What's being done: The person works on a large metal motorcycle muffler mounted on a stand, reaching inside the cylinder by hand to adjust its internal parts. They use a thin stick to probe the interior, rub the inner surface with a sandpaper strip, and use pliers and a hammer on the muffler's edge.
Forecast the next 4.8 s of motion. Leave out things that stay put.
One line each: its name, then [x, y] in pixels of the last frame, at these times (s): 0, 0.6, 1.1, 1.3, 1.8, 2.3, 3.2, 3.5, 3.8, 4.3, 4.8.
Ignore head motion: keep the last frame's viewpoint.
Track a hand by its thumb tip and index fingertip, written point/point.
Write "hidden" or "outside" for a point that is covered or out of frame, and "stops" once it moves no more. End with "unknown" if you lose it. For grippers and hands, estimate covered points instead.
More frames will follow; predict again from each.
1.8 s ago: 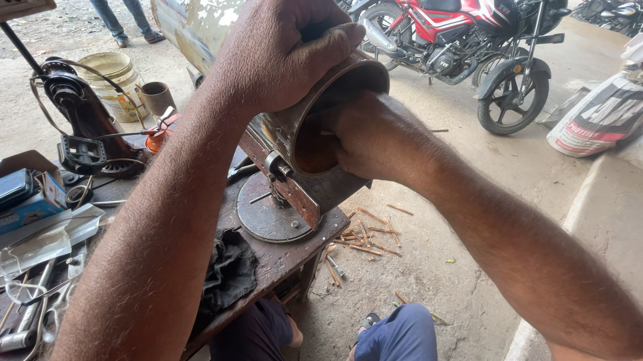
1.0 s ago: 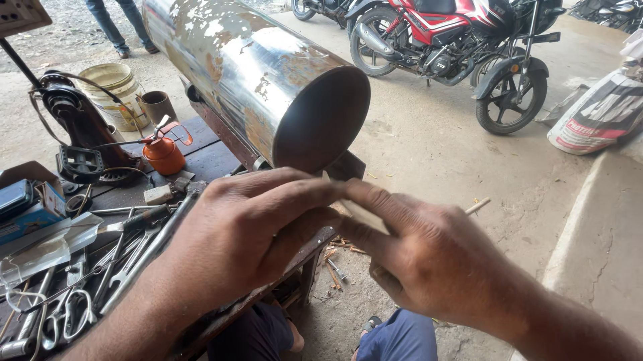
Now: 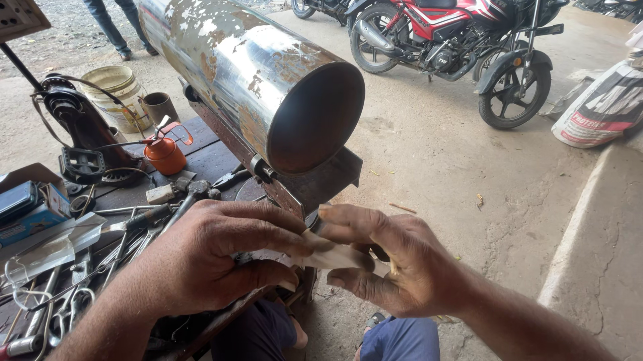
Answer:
large metal cylinder with peeling paint: [251, 70] [251, 70] [251, 70] [251, 70] [251, 70] [251, 70] [232, 61] [231, 60] stops
thin wooden stick: [392, 269] [386, 275] [396, 263] [396, 264] [396, 263] [363, 205] [318, 127] [313, 128] [357, 133] [307, 137] [395, 143]
folded off-white paper strip: [332, 257] [335, 254] [335, 248] [336, 244] [330, 235] [337, 160] hidden hidden hidden hidden hidden
left hand: [294, 277]/[313, 248] [317, 260]/[317, 242] [297, 238]/[296, 221] [295, 236]/[300, 217] [287, 225]/[296, 209] [290, 71]/[283, 59] [362, 51]/[343, 52] stops
right hand: [333, 280]/[326, 223] [338, 273]/[321, 234] [333, 283]/[315, 255] [344, 276]/[317, 247] [356, 277]/[320, 240] [359, 187]/[322, 141] [308, 140]/[293, 129] [309, 141]/[288, 125] [308, 152]/[296, 141] [304, 148]/[291, 137] [298, 139]/[293, 117]

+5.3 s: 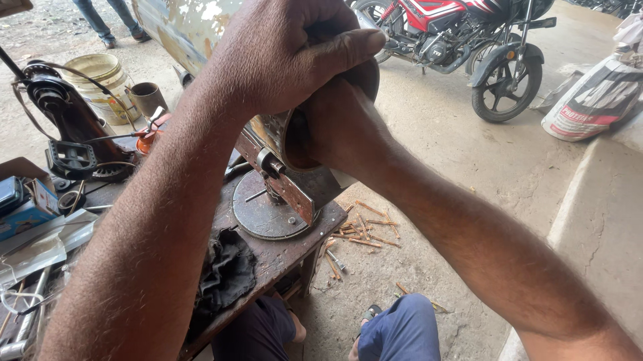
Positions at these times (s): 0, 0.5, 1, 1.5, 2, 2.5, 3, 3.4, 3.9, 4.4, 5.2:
large metal cylinder with peeling paint: [234, 50] [230, 53] [228, 55] [228, 55] [228, 53] [228, 53] [231, 52] [234, 53] [242, 57] [252, 60] [241, 62]
thin wooden stick: [402, 128] [398, 118] [389, 106] [391, 116] [391, 115] [399, 120] [397, 125] [384, 123] [402, 136] [376, 132] [392, 135]
left hand: [378, 47]/[356, 47] [377, 48]/[357, 45] [377, 44]/[356, 45] [377, 47]/[354, 48] [376, 46]/[351, 46] [377, 50]/[356, 46] [373, 53]/[354, 46] [368, 54]/[346, 37] [357, 68]/[344, 44] [342, 76]/[343, 40] [350, 72]/[344, 29]
right hand: [297, 126]/[292, 101] [303, 133]/[300, 104] [307, 121]/[309, 111] [299, 126]/[296, 98] [307, 127]/[307, 114] [305, 128]/[304, 102] [299, 125]/[297, 98] [284, 114]/[289, 93] [301, 130]/[297, 113] [292, 115]/[294, 115] [310, 110]/[307, 105]

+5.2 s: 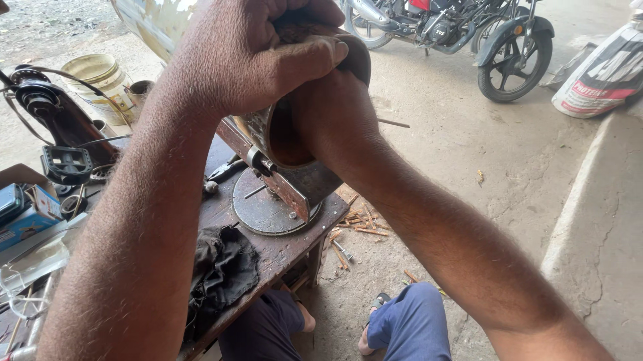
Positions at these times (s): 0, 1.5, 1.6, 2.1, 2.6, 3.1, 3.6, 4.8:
large metal cylinder with peeling paint: [219, 55] [211, 52] [212, 51] [219, 51] [273, 51] [285, 44] [199, 63] [239, 90]
swivelling metal roller cradle stand: [282, 182] [282, 182] [282, 182] [282, 182] [305, 178] [324, 169] [281, 122] [264, 214]
thin wooden stick: [389, 122] [391, 124] [392, 121] [384, 113] [374, 160] [362, 216] [362, 278] hidden
left hand: [333, 59]/[326, 12] [332, 57]/[334, 23] [331, 58]/[334, 23] [323, 59]/[327, 15] [310, 71]/[323, 18] [331, 55]/[330, 14] outside/[331, 1] [170, 145]/[168, 137]
right hand: [302, 100]/[299, 95] [304, 102]/[306, 96] [305, 104]/[307, 101] [289, 97]/[289, 90] [335, 197]/[346, 175] [333, 220]/[340, 196] [324, 275]/[329, 249] [298, 148]/[309, 89]

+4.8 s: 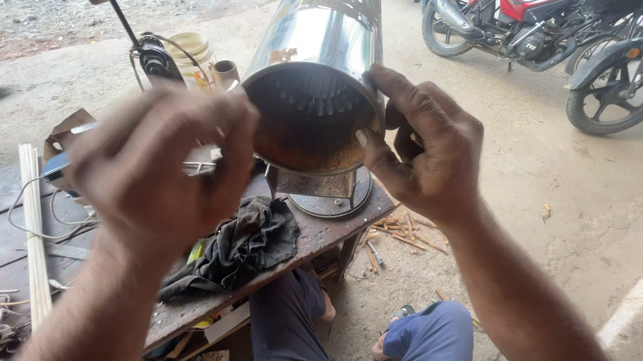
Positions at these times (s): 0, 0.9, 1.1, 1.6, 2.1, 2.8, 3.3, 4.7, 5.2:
large metal cylinder with peeling paint: [320, 70] [315, 65] [314, 68] [312, 73] [308, 61] [314, 60] [323, 59] [320, 54] [319, 54]
thin wooden stick: hidden [406, 143] [410, 143] [420, 144] [422, 141] [431, 131] [434, 240] [347, 167] [333, 163]
left hand: [255, 109]/[254, 102] [303, 124]/[301, 130] [302, 122]/[305, 122] [308, 187]/[311, 144] [317, 188]/[310, 127] [321, 189]/[319, 177] [336, 249]/[330, 194] [302, 147]/[263, 69] [298, 149]/[264, 71]
right hand: [360, 133]/[382, 78] [357, 130]/[374, 80] [357, 134]/[379, 77] [365, 134]/[388, 76] [369, 135]/[389, 77] [384, 126]/[399, 72] [534, 242]/[452, 218] [341, 175]/[333, 164] [324, 171]/[321, 160]

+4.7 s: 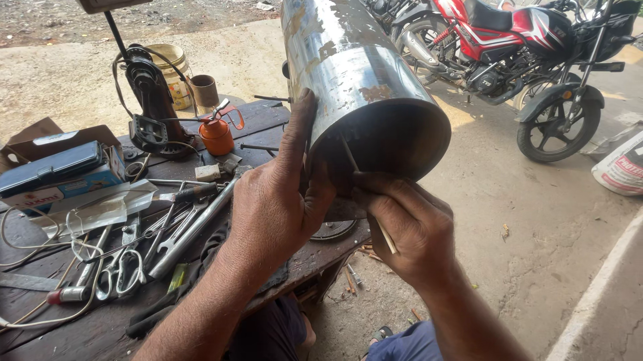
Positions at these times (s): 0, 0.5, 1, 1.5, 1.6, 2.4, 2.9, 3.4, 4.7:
large metal cylinder with peeling paint: [357, 85] [355, 85] [355, 84] [352, 83] [352, 82] [352, 80] [351, 81] [351, 81] [327, 90]
swivelling metal roller cradle stand: [337, 209] [337, 209] [337, 209] [337, 209] [337, 209] [337, 209] [337, 209] [334, 210] [308, 213]
thin wooden stick: [369, 196] [358, 191] [353, 186] [355, 183] [352, 185] [377, 185] [374, 184] [369, 202] [412, 265]
left hand: [323, 174]/[294, 95] [318, 176]/[294, 97] [311, 173]/[288, 98] [309, 172]/[280, 98] [311, 172]/[281, 98] [312, 170]/[284, 97] [312, 171]/[282, 97] [299, 170]/[278, 98] [262, 164]/[241, 103]
right hand: [361, 202]/[357, 193] [347, 199]/[345, 188] [350, 192]/[344, 182] [354, 190]/[348, 180] [352, 192]/[348, 183] [370, 198]/[372, 194] [371, 201]/[369, 195] [365, 205]/[368, 206] [404, 271]/[415, 271]

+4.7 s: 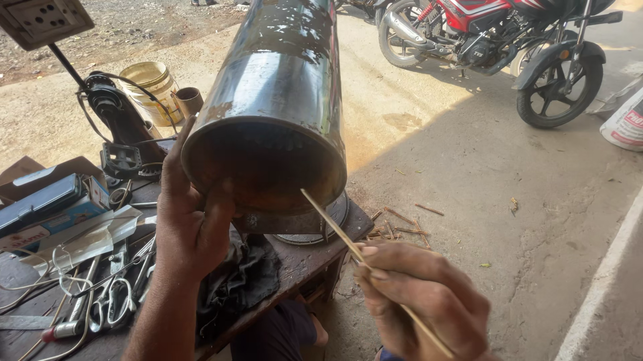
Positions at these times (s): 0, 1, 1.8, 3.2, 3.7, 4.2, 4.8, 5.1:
large metal cylinder with peeling paint: [276, 95] [268, 88] [268, 88] [268, 88] [273, 70] [317, 85] [323, 87] [337, 97]
swivelling metal roller cradle stand: [279, 223] [291, 151] [291, 151] [291, 151] [295, 145] [341, 192] [343, 196] [354, 211]
thin wooden stick: [374, 269] [276, 247] [250, 240] stops
flat dark metal blade: [25, 323] [25, 323] hidden [448, 228] [568, 188] [453, 175] [415, 172] [402, 176]
left hand: [222, 181]/[188, 123] [73, 325]/[71, 321] [31, 324]/[49, 306] [389, 225]/[379, 187] [438, 201]/[420, 189] [325, 196]/[295, 174] [282, 156]/[263, 75] [294, 176]/[276, 85]
right hand: [366, 276]/[378, 274] [283, 256]/[279, 247] [331, 314]/[322, 288] [461, 264]/[451, 248] [563, 254]/[524, 230] [473, 200]/[491, 188] [432, 184]/[441, 154] [426, 186]/[432, 158]

